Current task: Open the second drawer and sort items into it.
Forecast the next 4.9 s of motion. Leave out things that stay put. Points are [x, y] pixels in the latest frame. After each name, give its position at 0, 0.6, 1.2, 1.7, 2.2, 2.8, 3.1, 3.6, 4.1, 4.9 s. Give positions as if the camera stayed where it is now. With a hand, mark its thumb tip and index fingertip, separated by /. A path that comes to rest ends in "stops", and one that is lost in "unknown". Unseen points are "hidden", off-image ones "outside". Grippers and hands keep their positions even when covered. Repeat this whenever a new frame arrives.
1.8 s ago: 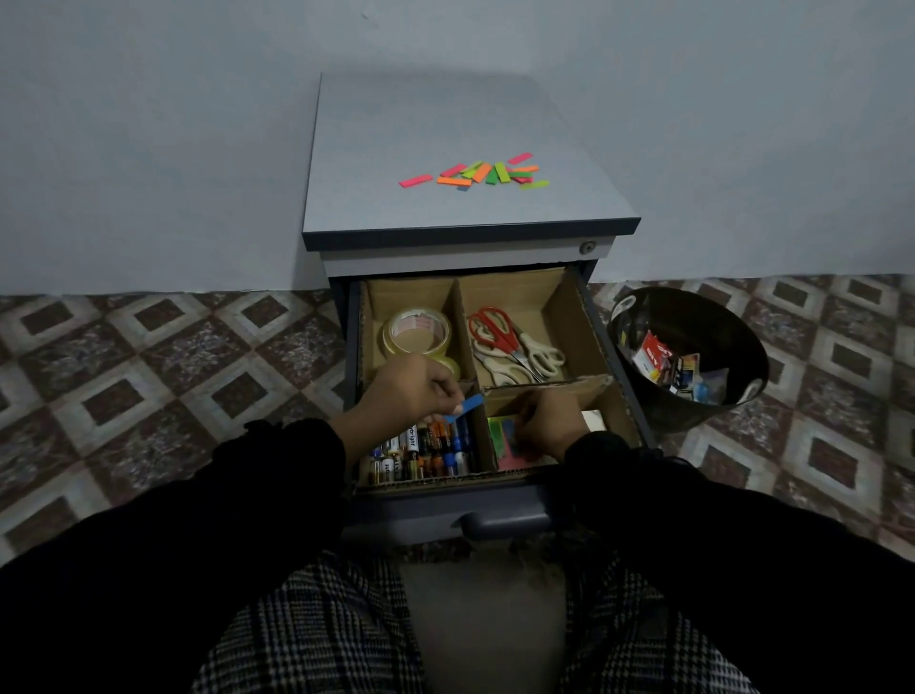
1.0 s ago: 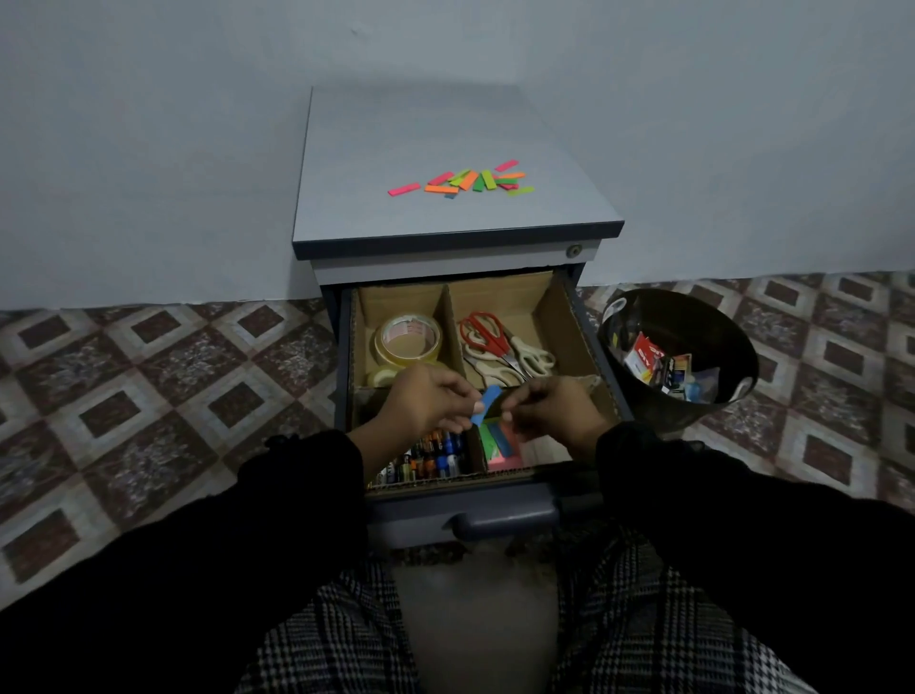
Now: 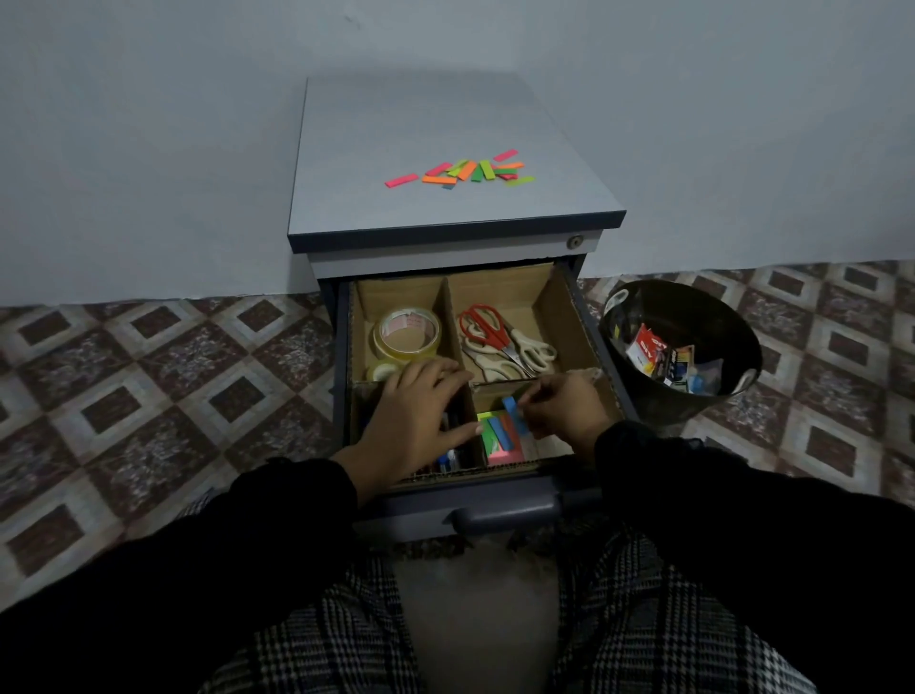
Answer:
blue sticky tab: [515, 415] [513, 434] stops
pink sticky tab: [402, 180] [402, 180] [402, 180] [402, 180] [402, 180] [408, 183] [416, 176] [442, 186] [422, 155] [419, 173]
yellow sticky tab: [488, 169] [488, 169] [488, 169] [488, 169] [488, 169] [487, 167] [482, 169] [470, 173] stops
left hand: [483, 420]/[469, 371] [476, 436]/[462, 373] [475, 438]/[461, 374] [473, 392]/[462, 339] [429, 212]/[429, 215] [402, 187]/[394, 172] [407, 180]/[412, 174] [436, 184]/[437, 178] [418, 166]/[416, 156] [415, 178]/[415, 171]
right hand: [526, 415]/[525, 411] [526, 420]/[519, 425] [529, 419]/[516, 425] [517, 380]/[519, 373] [515, 228]/[509, 223] [493, 167]/[500, 162] [495, 165]/[497, 168] [489, 162]/[468, 163] [479, 165]/[471, 164] [472, 171]/[471, 169]

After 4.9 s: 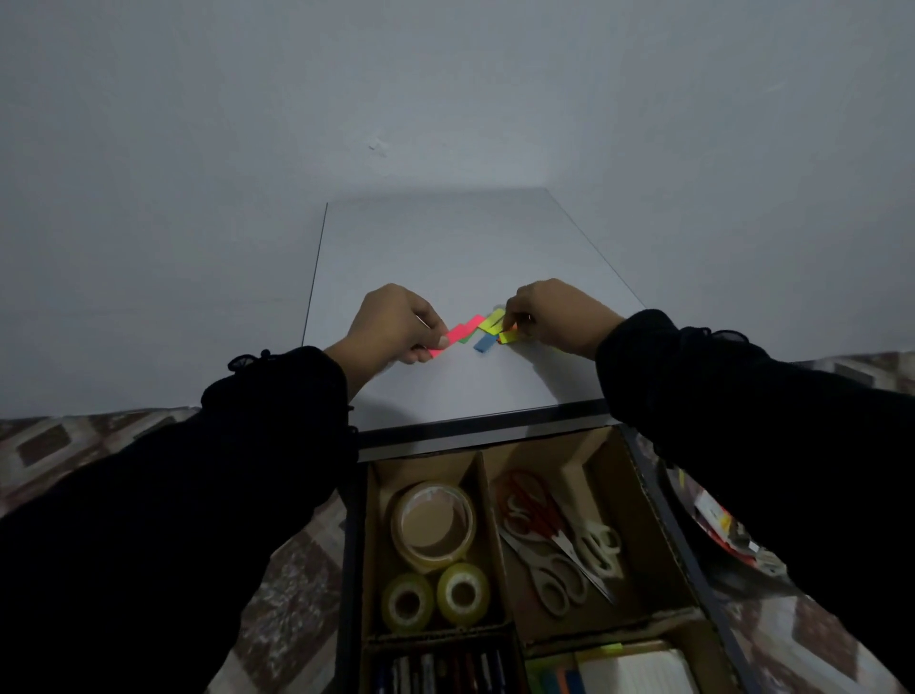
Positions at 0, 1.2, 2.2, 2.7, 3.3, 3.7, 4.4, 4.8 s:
pink sticky tab: [448, 339] [519, 562] [511, 675] [524, 683] [563, 665] [577, 666] [619, 687] [614, 693]
yellow sticky tab: [508, 335] [590, 568] [595, 686] stops
left hand: [443, 344]/[443, 337] [510, 574]/[505, 565] [504, 693]/[501, 683] outside/[515, 693] outside/[556, 679] outside/[568, 677] outside/[540, 635] outside/[539, 632]
right hand: [511, 330]/[508, 323] [620, 564]/[610, 560] outside/[594, 684] outside/[594, 682] [583, 683]/[595, 689] [592, 680]/[610, 688] [636, 688]/[630, 692] [624, 685]/[624, 693]

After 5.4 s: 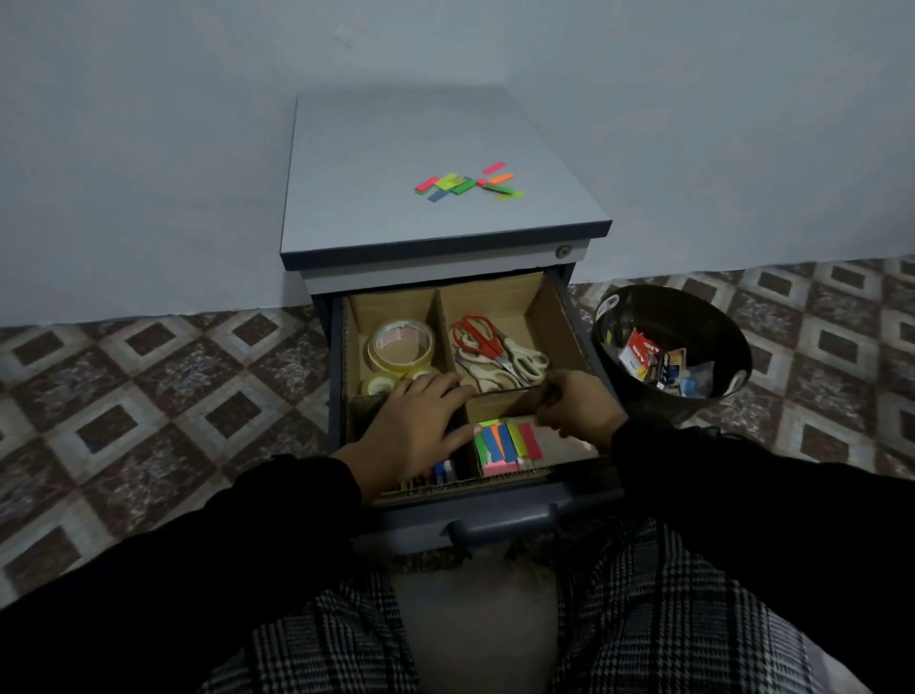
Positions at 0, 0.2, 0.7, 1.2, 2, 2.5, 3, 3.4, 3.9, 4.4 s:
left hand: [481, 423]/[477, 380] [474, 377]/[474, 335] [442, 224]/[433, 217] [445, 187]/[431, 182] [409, 199]/[417, 196] [423, 197]/[423, 197] [439, 193]/[433, 189] [439, 193]/[433, 192] [438, 197]/[433, 194] [428, 185]/[425, 189]
right hand: [542, 415]/[538, 407] [544, 366]/[542, 355] [528, 231]/[528, 219] [504, 182]/[509, 178] [494, 181]/[497, 180] [457, 195]/[452, 188] [459, 193]/[466, 183] [452, 189]/[454, 185] [447, 194]/[445, 187] [454, 183]/[457, 176]

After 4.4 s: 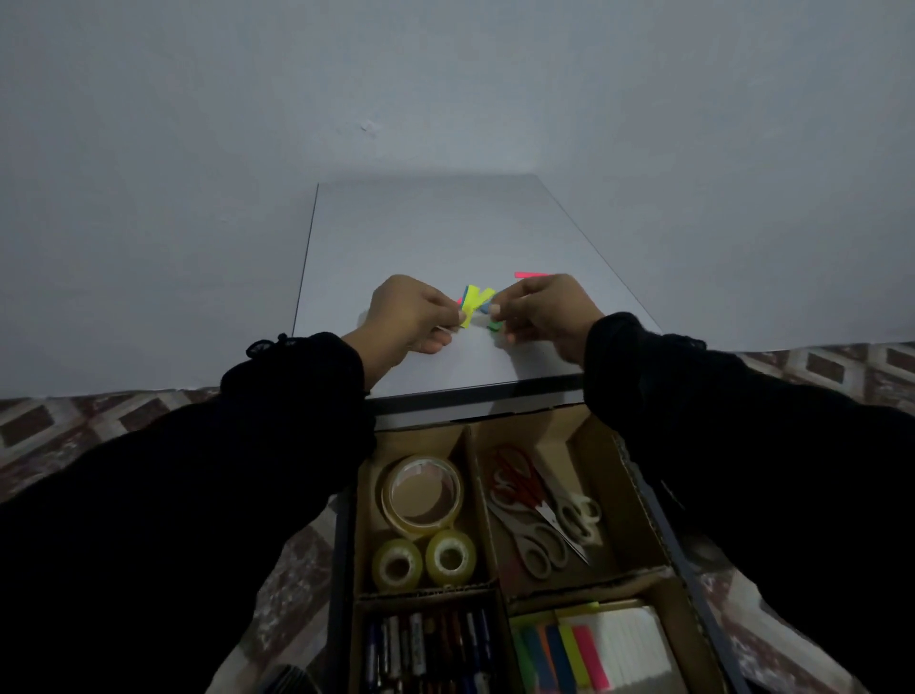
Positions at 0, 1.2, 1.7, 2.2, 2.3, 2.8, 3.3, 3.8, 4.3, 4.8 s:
yellow and blue sticky tabs: [469, 305] [427, 328] [428, 328] [431, 332] [432, 334] [468, 371] [521, 553] [516, 610] [519, 613] [522, 620]
green sticky tab: hidden [538, 321] [538, 321] [540, 324] [536, 324] [569, 368] [626, 579] [611, 646] [608, 654] [604, 645]
left hand: [463, 317]/[459, 320] [403, 313]/[414, 316] [403, 312]/[416, 314] [405, 323]/[416, 326] [406, 322]/[416, 326] [447, 361]/[448, 361] [503, 537]/[489, 539] [497, 592]/[493, 589] [498, 597]/[496, 598] [501, 602]/[500, 601]
right hand: [494, 316]/[499, 311] [540, 320]/[529, 311] [539, 305]/[523, 301] [526, 316]/[530, 307] [525, 311]/[526, 304] [568, 355]/[565, 350] [626, 546]/[613, 537] [622, 619]/[618, 633] [619, 630]/[618, 646] [617, 639]/[617, 642]

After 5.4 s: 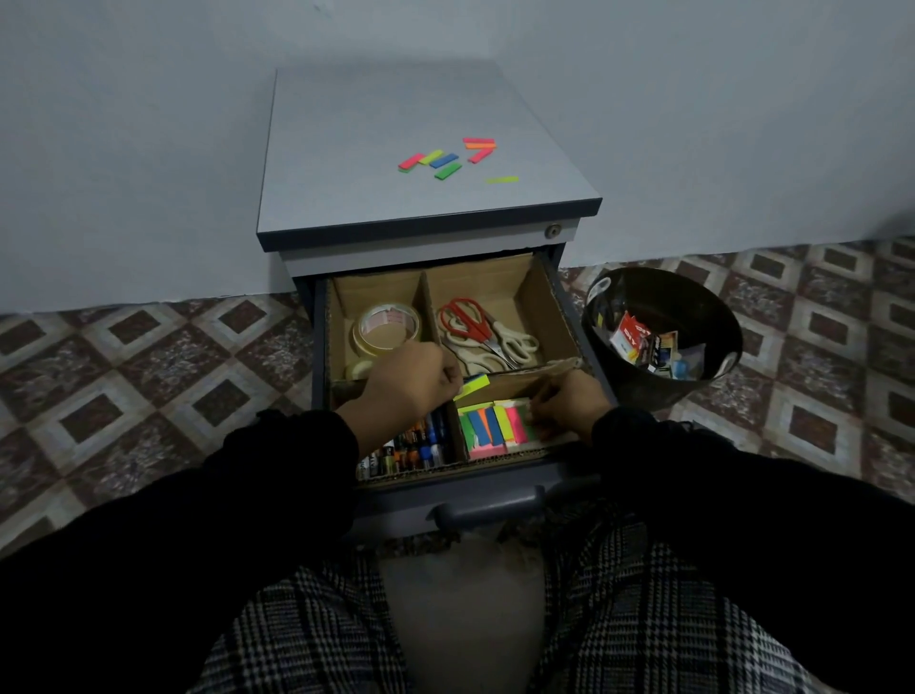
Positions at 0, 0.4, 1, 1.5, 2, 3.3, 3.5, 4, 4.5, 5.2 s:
yellow and blue sticky tabs: [473, 385] [497, 379] [524, 388] [537, 418] stops
yellow and blue sticky tabs: [437, 159] [437, 159] [437, 159] [437, 159] [437, 159] [437, 159] [437, 159] [435, 159] [446, 154] [452, 137]
left hand: [454, 377]/[456, 381] [483, 380]/[481, 385] [502, 387]/[493, 378] [463, 409]/[448, 387] [467, 405]/[453, 383] [410, 151]/[402, 144] [413, 159]/[401, 150] [394, 175]/[383, 165] [392, 175]/[386, 163] [391, 173]/[393, 166]
right hand: [531, 415]/[534, 412] [513, 388]/[522, 382] [532, 390]/[541, 382] [547, 415]/[546, 413] [543, 419]/[545, 418] [499, 146]/[490, 148] [476, 140]/[470, 147] [443, 159]/[429, 155] [460, 150]/[449, 146] [471, 142]/[462, 138]

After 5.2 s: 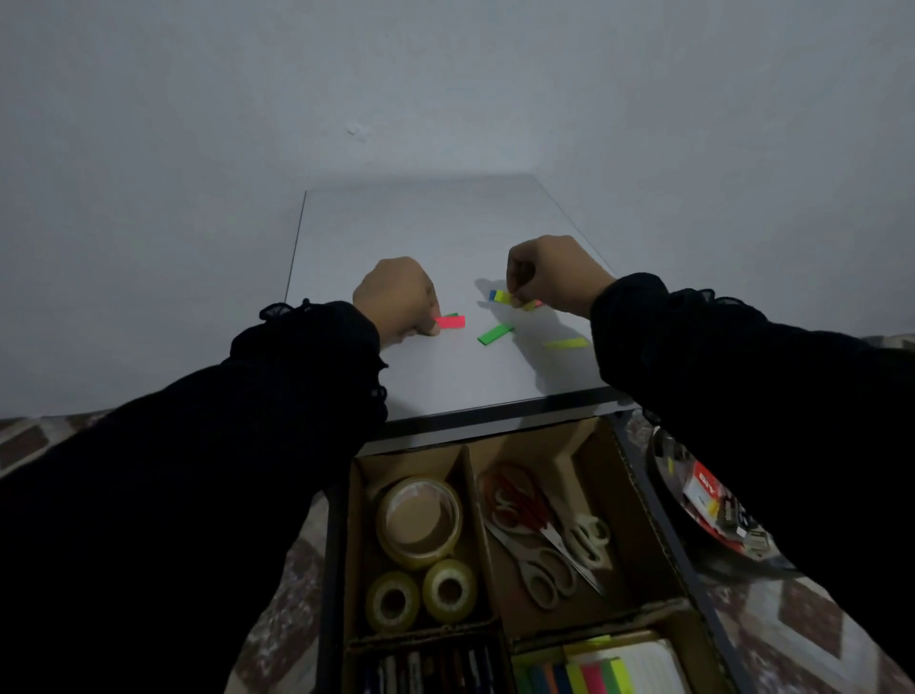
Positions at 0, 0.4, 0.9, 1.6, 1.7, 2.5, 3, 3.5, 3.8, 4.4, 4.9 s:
pink and green sticky tabs: [449, 321] [461, 350] [513, 521] [500, 634] [501, 638] [574, 656] [596, 673] [592, 670] [570, 693] outside outside
yellow and blue sticky tabs: [505, 298] [557, 334] [633, 521] [646, 673] [647, 678] outside stops
left hand: [428, 332]/[431, 323] [441, 343]/[448, 339] [497, 513]/[491, 508] [476, 627]/[478, 620] [478, 627]/[481, 628] [551, 660]/[550, 662] [586, 687]/[584, 660] [584, 692]/[583, 683] [521, 637]/[520, 616] [474, 652]/[469, 603] [470, 657]/[467, 608]
right hand: [527, 297]/[516, 293] [569, 333]/[560, 325] [639, 514]/[634, 507] [652, 643]/[645, 635] [655, 649]/[643, 641] [622, 692]/outside [613, 654]/[629, 671] [594, 662]/[618, 671] [577, 685]/[591, 690] [546, 679]/[527, 667] [539, 675]/[523, 663]

